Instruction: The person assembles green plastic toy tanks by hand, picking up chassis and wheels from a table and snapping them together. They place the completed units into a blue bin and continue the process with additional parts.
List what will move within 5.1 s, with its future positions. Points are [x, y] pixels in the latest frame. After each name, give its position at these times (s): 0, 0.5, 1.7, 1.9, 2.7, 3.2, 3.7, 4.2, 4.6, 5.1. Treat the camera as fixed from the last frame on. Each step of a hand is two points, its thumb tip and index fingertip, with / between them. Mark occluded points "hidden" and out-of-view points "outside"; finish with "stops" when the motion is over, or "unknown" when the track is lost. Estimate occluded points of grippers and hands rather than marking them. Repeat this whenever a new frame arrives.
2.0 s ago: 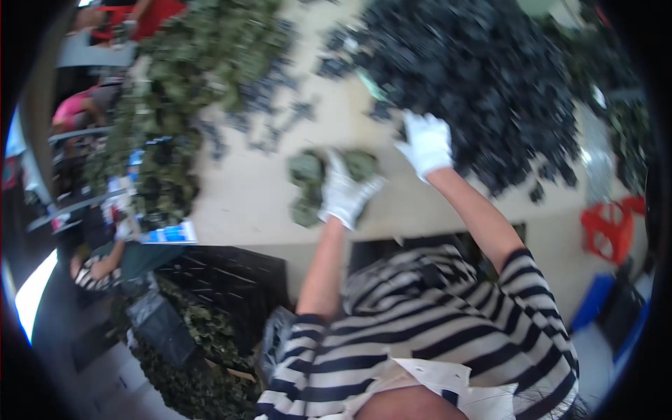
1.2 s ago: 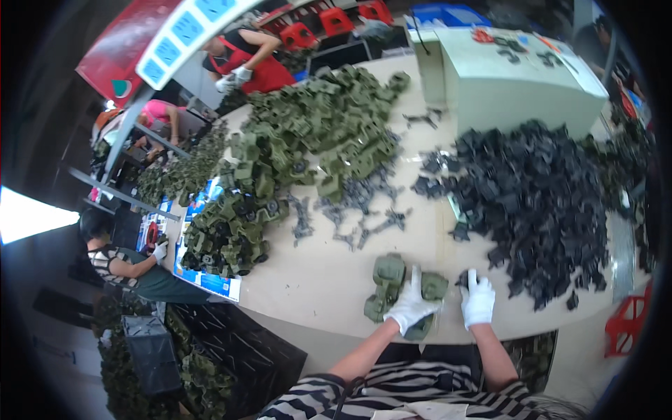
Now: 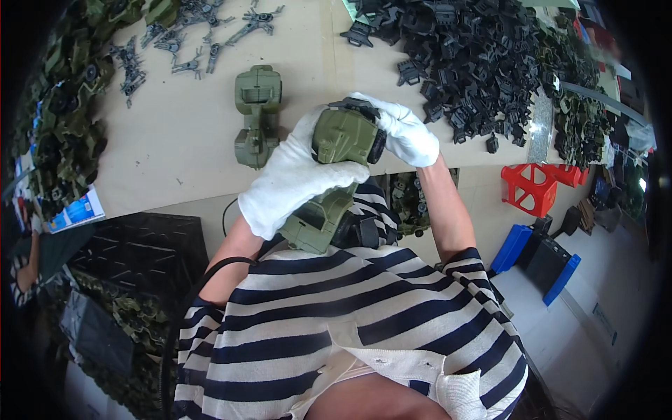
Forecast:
green toy vehicle: [332, 176] [329, 174] [319, 229] [324, 240] [401, 201] hidden hidden hidden hidden hidden
green toy vehicle: [257, 117] [257, 117] [257, 117] [257, 117] [257, 117] [257, 117] [257, 117] [259, 104] [218, 133] [193, 155]
black plastic bumper: [355, 107] [353, 105] [342, 171] [342, 184] hidden hidden hidden hidden hidden hidden
left hand: [365, 173]/[348, 117] [362, 172]/[345, 117] [338, 197]/[339, 155] [338, 201]/[337, 171] [370, 188]/[363, 169] [314, 219]/[311, 211] [305, 185]/[311, 165] [276, 124]/[253, 105] [237, 154]/[226, 133] [209, 174]/[194, 149]
right hand: [380, 115]/[351, 98] [379, 114]/[350, 100] [343, 185]/[349, 161] [348, 196]/[348, 177] [402, 199]/[400, 196] [400, 175]/[414, 177] [363, 204]/[364, 212] [290, 89]/[288, 68] [335, 148]/[336, 132] [348, 118]/[370, 100]

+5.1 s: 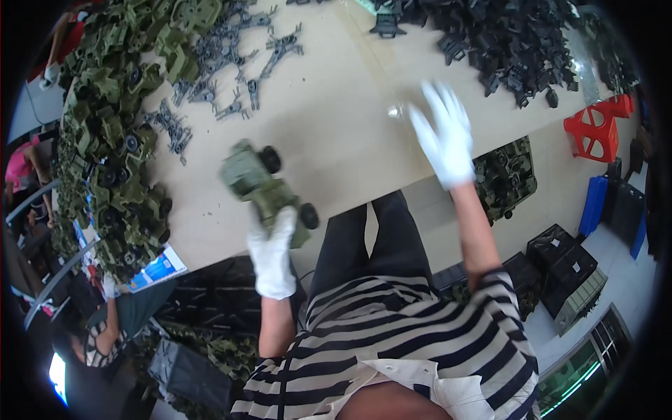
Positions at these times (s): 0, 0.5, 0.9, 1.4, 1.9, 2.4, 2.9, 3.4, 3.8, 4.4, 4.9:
green toy vehicle: [267, 193] [210, 281] [353, 151] [351, 156] [353, 120] [385, 163] [385, 177] [390, 173] [388, 180] [369, 204] [362, 220]
black plastic bumper: [386, 25] [382, 25] [379, 25] [401, 81] [399, 82] [400, 89] [395, 93] [389, 98] [365, 108] [343, 136] [341, 153]
left hand: [289, 209]/[267, 187] [225, 286]/[210, 277] [382, 175]/[343, 162] [364, 148]/[315, 136] [367, 152]/[331, 99] [417, 160]/[369, 112] [419, 173]/[363, 132] [426, 160]/[379, 119] [404, 162]/[350, 116] [306, 170]/[336, 113] [307, 170]/[327, 135]
right hand: [414, 114]/[428, 89] [328, 180]/[322, 167] [385, 23]/[379, 6] [413, 80]/[396, 72] [405, 95]/[397, 68] [422, 95]/[396, 85] unknown

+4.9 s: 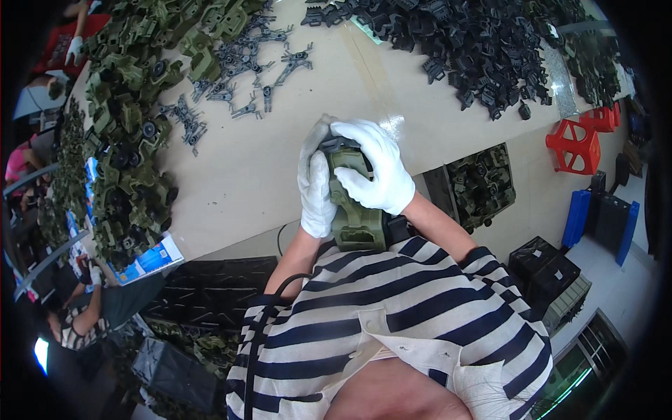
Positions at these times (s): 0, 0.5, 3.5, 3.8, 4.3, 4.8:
bunch of gray plastic parts: [239, 73] [239, 73] [239, 73] [239, 73] [239, 73] [262, 43]
left hand: [313, 155]/[329, 132] [308, 175]/[340, 131] [163, 101]/[135, 116] [166, 118]/[147, 132] [130, 210]/[115, 225] [146, 225]/[135, 234]
right hand: [343, 167]/[341, 132] [363, 167]/[363, 132] [454, 181]/[450, 180] [415, 176]/[418, 171] [198, 152]/[189, 143] [226, 82]/[224, 70]

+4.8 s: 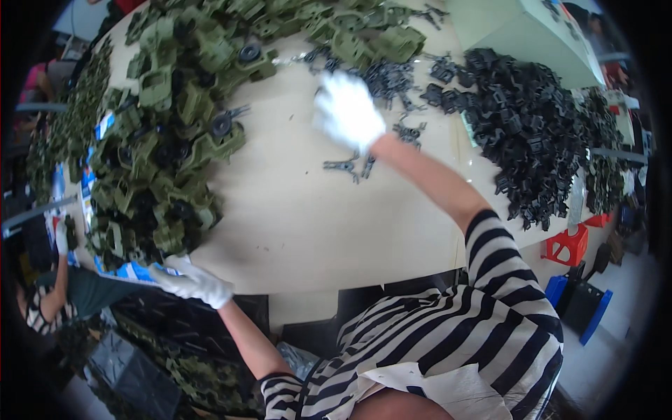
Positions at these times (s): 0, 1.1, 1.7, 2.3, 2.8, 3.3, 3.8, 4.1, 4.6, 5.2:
green toy vehicle: hidden [302, 205] [333, 205] [377, 205] stops
green toy vehicle: hidden [189, 233] [215, 213] [241, 207] [316, 211] [312, 213] [275, 201] [263, 192] [284, 223] [307, 243]
green toy vehicle: hidden hidden hidden [306, 194] [336, 111] stops
green toy vehicle: hidden hidden hidden [306, 162] [389, 148] stops
bunch of gray plastic parts: [380, 100] [382, 82] [382, 82] [382, 82] [382, 82] [382, 82] [382, 82] hidden hidden hidden
left hand: [175, 251]/[157, 257] [353, 225]/[339, 196] [208, 221]/[200, 214] [197, 191]/[189, 193] [307, 219]/[282, 215] [332, 246]/[306, 233] [311, 210]/[273, 195] [273, 180]/[261, 182] [289, 227]/[274, 209] [315, 240]/[307, 221]
right hand: [324, 122]/[324, 107] [257, 114]/[251, 107] [346, 223]/[330, 186] [331, 208]/[317, 153] [436, 190]/[462, 153] [454, 192]/[465, 174] [514, 162]/[531, 158] [458, 170]/[470, 151] [498, 149]/[512, 145] [480, 156]/[487, 141]

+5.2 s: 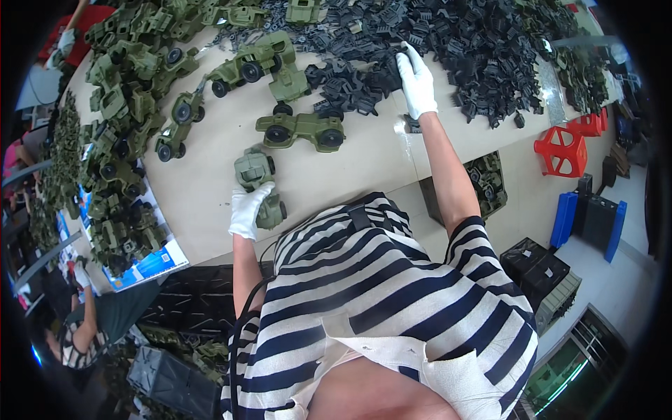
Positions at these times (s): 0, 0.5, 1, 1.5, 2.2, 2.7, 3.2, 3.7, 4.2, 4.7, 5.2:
green toy vehicle: [300, 128] [300, 128] [300, 128] [300, 128] [300, 128] [300, 128] [300, 128] [300, 128] [300, 128] [299, 127] [313, 168]
green toy vehicle: [260, 188] [264, 183] [264, 182] [258, 181] [284, 189] [317, 211] [326, 209] [330, 199] [323, 208] [255, 189] [246, 189]
black plastic bumper: hidden hidden [390, 106] [385, 139] [362, 143] [339, 151] [344, 149] [329, 146] [313, 157] hidden hidden
left hand: [269, 184]/[258, 170] [274, 178]/[264, 162] [274, 175]/[268, 165] [262, 170]/[251, 166] [296, 191]/[281, 158] [332, 212]/[310, 173] [345, 207]/[324, 172] [331, 182]/[295, 134] [304, 166]/[302, 150] [223, 169]/[209, 167] [319, 176]/[301, 136]
right hand: [397, 57]/[403, 43] [426, 78]/[429, 70] [381, 114]/[397, 95] [390, 150]/[394, 134] [365, 156]/[364, 136] [356, 163]/[338, 144] [361, 160]/[341, 143] [335, 157]/[326, 137] [318, 161]/[315, 146] [316, 147]/[321, 115] [356, 130]/[369, 115]

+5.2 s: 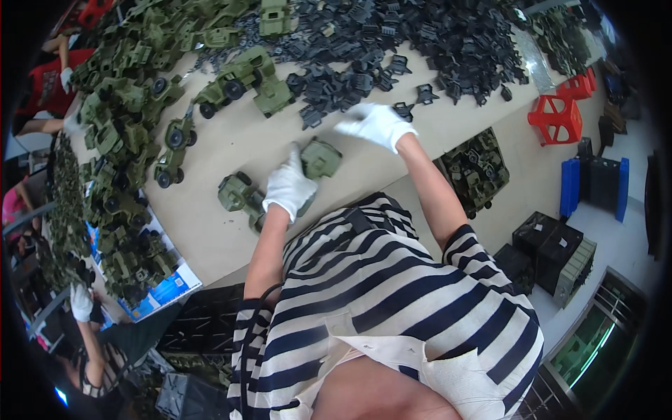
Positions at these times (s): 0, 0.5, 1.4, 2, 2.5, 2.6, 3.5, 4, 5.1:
green toy vehicle: [310, 173] [302, 183] [322, 210] [322, 210] [319, 201] [319, 194] [292, 184] [277, 184] [277, 184]
green toy vehicle: [230, 83] [230, 83] [230, 83] [230, 83] [230, 83] [230, 83] [230, 83] [229, 82] [271, 190]
black plastic bumper: [403, 111] [377, 124] [328, 146] [328, 148] [321, 143] [312, 138] [270, 146] hidden hidden
black plastic bumper: hidden hidden hidden hidden hidden hidden hidden [353, 90] [360, 135]
left hand: [316, 181]/[293, 144] [319, 176]/[301, 146] [344, 195]/[307, 155] [338, 191]/[323, 158] [331, 177]/[321, 153] [333, 170]/[318, 145] [261, 155]/[258, 149] [231, 100]/[214, 65] [281, 179]/[257, 166]
right hand: [345, 130]/[356, 114] [382, 130]/[384, 120] [349, 148]/[328, 138] [350, 148]/[327, 139] [339, 143]/[322, 131] [334, 138]/[318, 127] [283, 147]/[287, 139] [350, 101]/[362, 73] [366, 141]/[386, 123]

